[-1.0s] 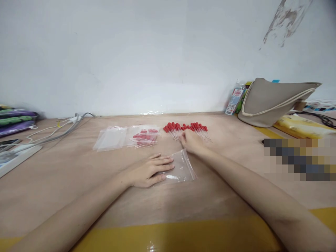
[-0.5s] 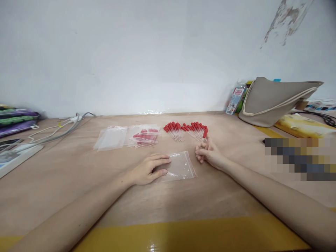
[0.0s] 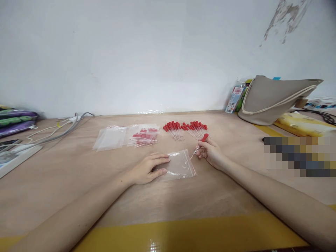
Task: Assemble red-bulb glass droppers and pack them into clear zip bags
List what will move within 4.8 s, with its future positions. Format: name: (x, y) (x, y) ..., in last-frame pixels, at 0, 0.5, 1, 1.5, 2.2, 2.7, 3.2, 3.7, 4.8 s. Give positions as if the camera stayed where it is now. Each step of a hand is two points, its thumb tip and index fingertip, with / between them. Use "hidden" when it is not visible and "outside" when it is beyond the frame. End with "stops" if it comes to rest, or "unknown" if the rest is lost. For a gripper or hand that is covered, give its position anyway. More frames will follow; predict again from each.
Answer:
clear zip bag: (177, 165) (176, 162) (176, 159) (178, 160) (182, 159) stops
red-bulb glass dropper: (199, 146) (198, 148) (187, 155) (184, 158) (185, 157) (180, 160) stops
red-bulb glass dropper: hidden hidden hidden hidden hidden hidden hidden (192, 124) (186, 156)
right hand: (198, 142)/(201, 142) (197, 144)/(203, 139) (192, 154)/(190, 152) (189, 155)/(190, 156) (191, 157)/(187, 156) (192, 143)/(193, 143) (178, 129)/(180, 127) (190, 129)/(192, 119) (193, 156)/(193, 154)

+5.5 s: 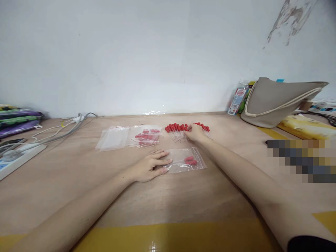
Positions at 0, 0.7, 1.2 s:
right hand: (186, 133)/(187, 131) (206, 139)/(211, 129) (204, 143)/(213, 137)

